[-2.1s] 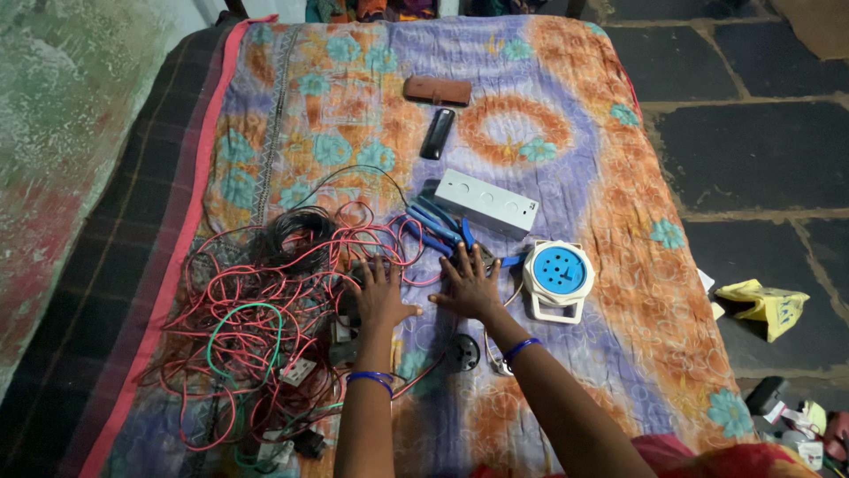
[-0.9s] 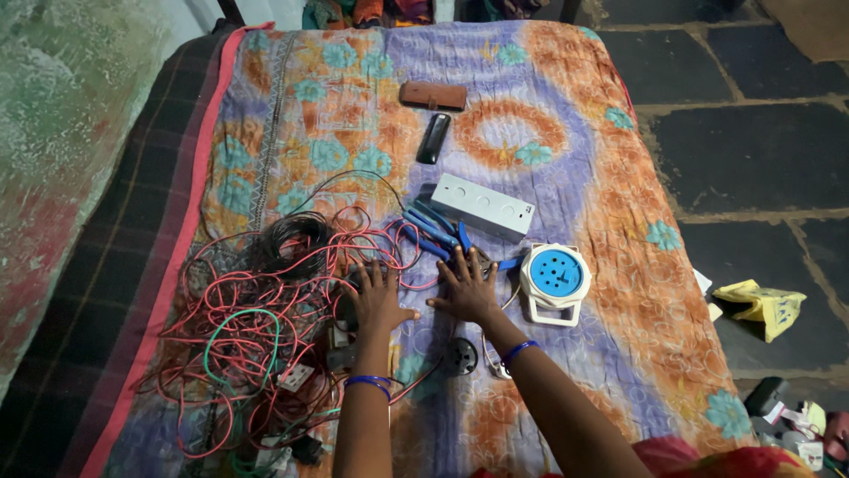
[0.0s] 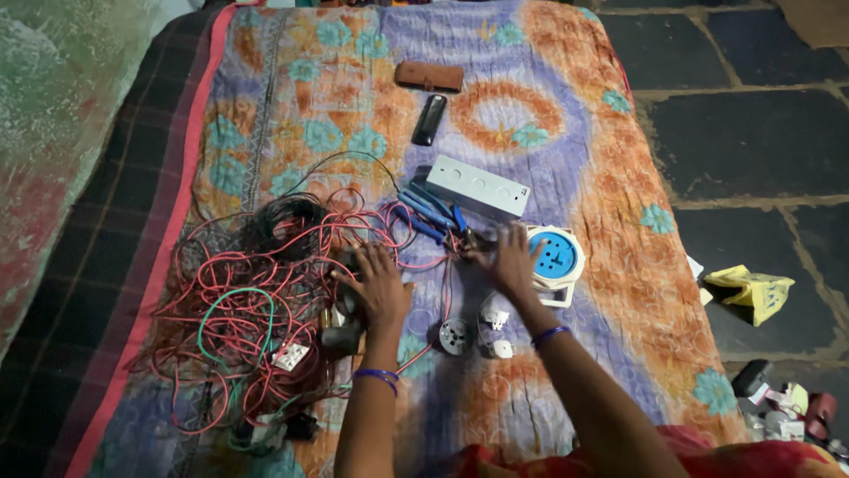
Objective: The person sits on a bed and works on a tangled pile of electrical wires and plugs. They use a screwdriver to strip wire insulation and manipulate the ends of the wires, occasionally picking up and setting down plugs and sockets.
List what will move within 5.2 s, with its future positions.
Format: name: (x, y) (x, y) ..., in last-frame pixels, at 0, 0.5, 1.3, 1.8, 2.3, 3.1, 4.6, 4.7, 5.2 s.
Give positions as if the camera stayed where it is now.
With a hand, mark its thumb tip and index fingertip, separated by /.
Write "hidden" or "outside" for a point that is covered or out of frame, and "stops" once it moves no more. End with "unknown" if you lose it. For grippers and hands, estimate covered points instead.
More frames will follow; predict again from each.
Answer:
white and blue extension reel: (554, 260) (550, 264) (586, 287) stops
blue-handled cutting pliers: (468, 235) (468, 235) (468, 237) (463, 235) (418, 331) stops
left hand: (412, 285)/(377, 245) (442, 290)/(419, 253) (434, 304)/(417, 272) (420, 278)/(409, 252) (365, 263)/(353, 251) (412, 249)/(410, 242) (408, 257)/(409, 240) (407, 257)/(406, 239) (380, 233)/(383, 227)
right hand: (472, 255)/(501, 224) (526, 265)/(571, 234) (470, 257)/(486, 243) (469, 248)/(475, 247) (400, 252)/(401, 231) (429, 248)/(430, 253) (440, 296)/(441, 284) (425, 279)/(431, 268) (427, 249)/(428, 245)

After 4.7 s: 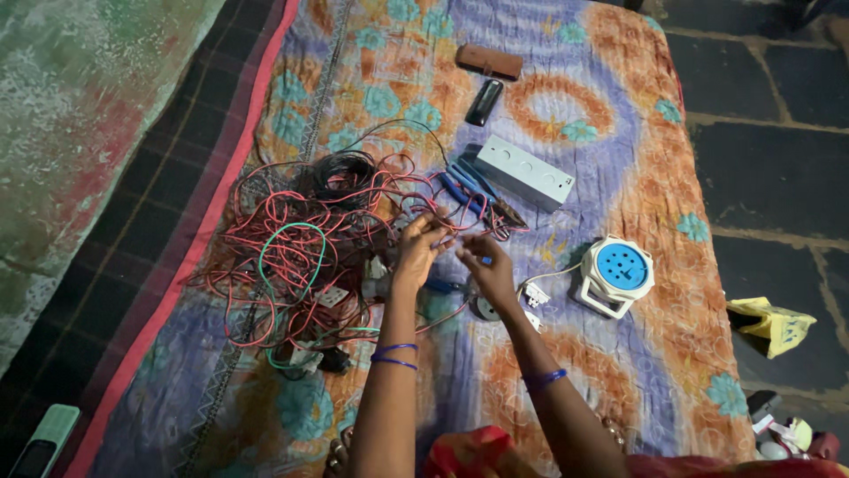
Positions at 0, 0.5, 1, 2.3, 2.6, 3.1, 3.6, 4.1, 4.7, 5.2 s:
tangle of red and green wires: (301, 250) (298, 250) (280, 257) (312, 246) (320, 248) (356, 182) (333, 209) (330, 208) (355, 204) (345, 205)
coil of black wire: (341, 178) (341, 178) (341, 178) (341, 178) (338, 183) (430, 145) (444, 154) stops
small black plug: (334, 360) (334, 360) (334, 360) (334, 360) (334, 360) (334, 360) (334, 360) (294, 322) (485, 177) (495, 197)
small white rectangular switch: (392, 346) (392, 346) (392, 346) (392, 346) (392, 346) (392, 346) (392, 346) (392, 346) (407, 299) hidden
left hand: (444, 230)/(445, 213) (428, 200)/(430, 195) (370, 146)/(376, 139) (270, 245)/(210, 265) (268, 225)/(216, 233) (346, 156)/(323, 130) (255, 181)/(245, 180) (291, 248)/(287, 249) (335, 133)/(322, 141) (494, 210)/(496, 182)
right hand: (459, 253)/(465, 244) (468, 223)/(469, 220) (510, 241)/(513, 244) (457, 187)/(486, 163) (383, 220)/(362, 188) (458, 160)/(450, 144) (447, 206)/(461, 173) (315, 334)/(302, 326) (499, 167)/(491, 153) (513, 189)/(506, 205)

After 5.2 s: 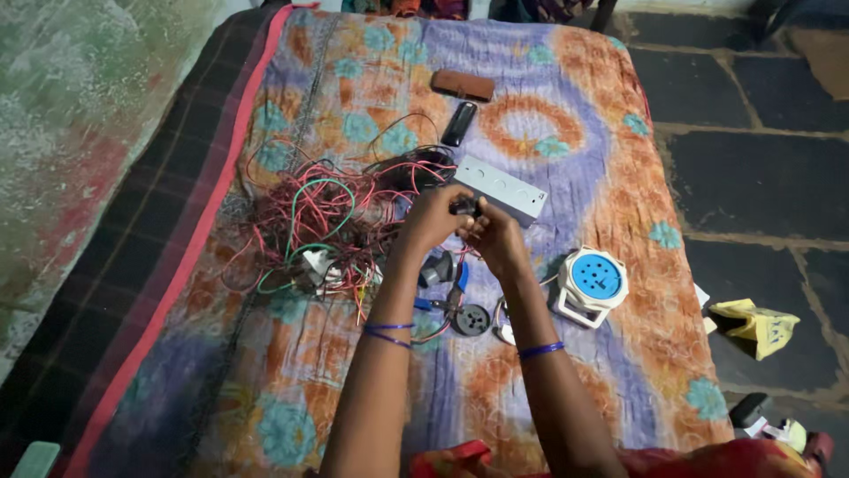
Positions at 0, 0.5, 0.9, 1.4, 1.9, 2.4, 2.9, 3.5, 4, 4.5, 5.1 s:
small black plug: (464, 207) (463, 222) (463, 219) (459, 215) (447, 217) (444, 221) (433, 231) (449, 221) (446, 230) (441, 223) (376, 180)
left hand: (469, 220)/(469, 194) (466, 235)/(454, 214) (464, 225)/(455, 209) (457, 214)/(442, 226) (439, 203)/(428, 234) (432, 233)/(437, 219) (419, 246)/(416, 234) (447, 239)/(448, 205) (454, 239)/(452, 220) (454, 231)/(445, 216) (387, 189)/(379, 179)
right hand: (487, 200)/(482, 215) (483, 212)/(478, 227) (483, 213)/(477, 230) (467, 211)/(456, 241) (462, 209)/(461, 228) (466, 208)/(460, 228) (464, 206)/(450, 220) (454, 206)/(464, 229) (454, 232)/(455, 244) (528, 263)/(533, 267) (480, 247)/(479, 222)

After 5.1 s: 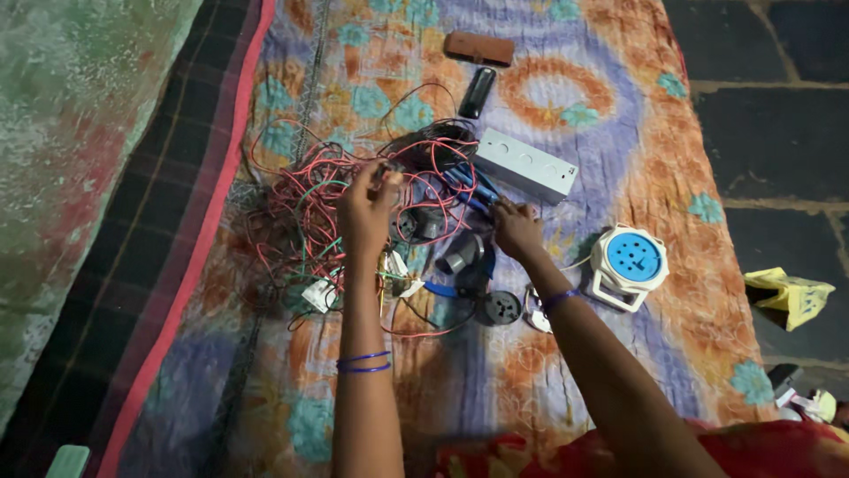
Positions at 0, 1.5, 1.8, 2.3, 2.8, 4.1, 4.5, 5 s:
small black plug: (387, 170) (421, 195) (433, 203) stops
yellow tester screwdriver: (382, 281) (464, 201) (499, 190) (494, 194) (494, 194) (479, 210) (478, 208) (471, 217)
left hand: (398, 177)/(388, 166) (437, 198)/(423, 176) (449, 206)/(436, 186) (448, 207)/(436, 187) (448, 205)/(435, 185) (436, 205)/(434, 188) stops
right hand: (494, 231)/(492, 205) (489, 198)/(486, 191) (534, 183)/(533, 174) (520, 194)/(521, 183) (520, 192)/(521, 182) (486, 211)/(487, 200) (479, 210)/(481, 197) (477, 217)/(472, 201)

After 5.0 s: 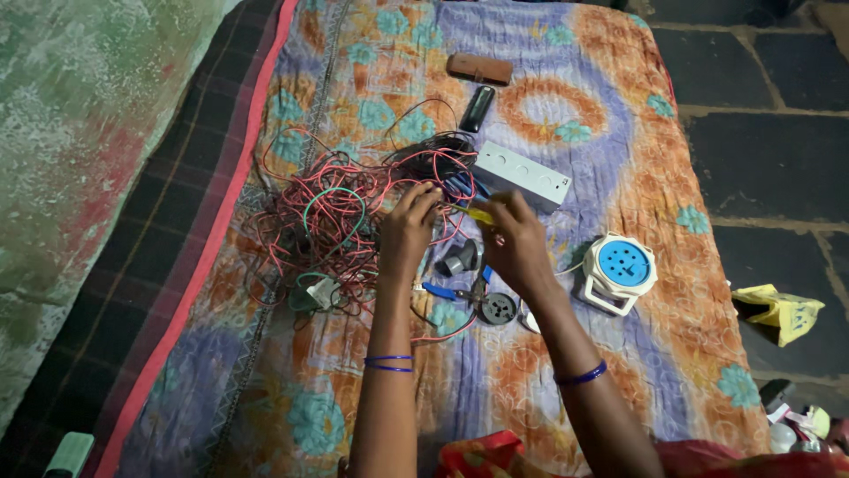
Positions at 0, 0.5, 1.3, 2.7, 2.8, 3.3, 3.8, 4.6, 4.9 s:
small black plug: (435, 206) (436, 205) (442, 206) (453, 217) (454, 217) (457, 224) (455, 234) (447, 219) (447, 220)
yellow tester screwdriver: (482, 215) (487, 218) (475, 228) (475, 209) (475, 209) (484, 215) (546, 248) (492, 237) (495, 240)
left hand: (439, 210)/(437, 192) (438, 212)/(438, 192) (446, 211)/(445, 196) (445, 224)/(453, 204) (449, 225)/(452, 205) (455, 230)/(458, 211) (465, 242)/(458, 225) (456, 224)/(449, 204) (454, 225)/(447, 205)
right hand: (481, 220)/(476, 205) (484, 222)/(482, 212) (469, 230)/(477, 221) (458, 219)/(464, 213) (457, 219)/(465, 213) (470, 224)/(477, 221) (532, 261)/(538, 262) (484, 242)/(484, 229) (483, 242)/(483, 229)

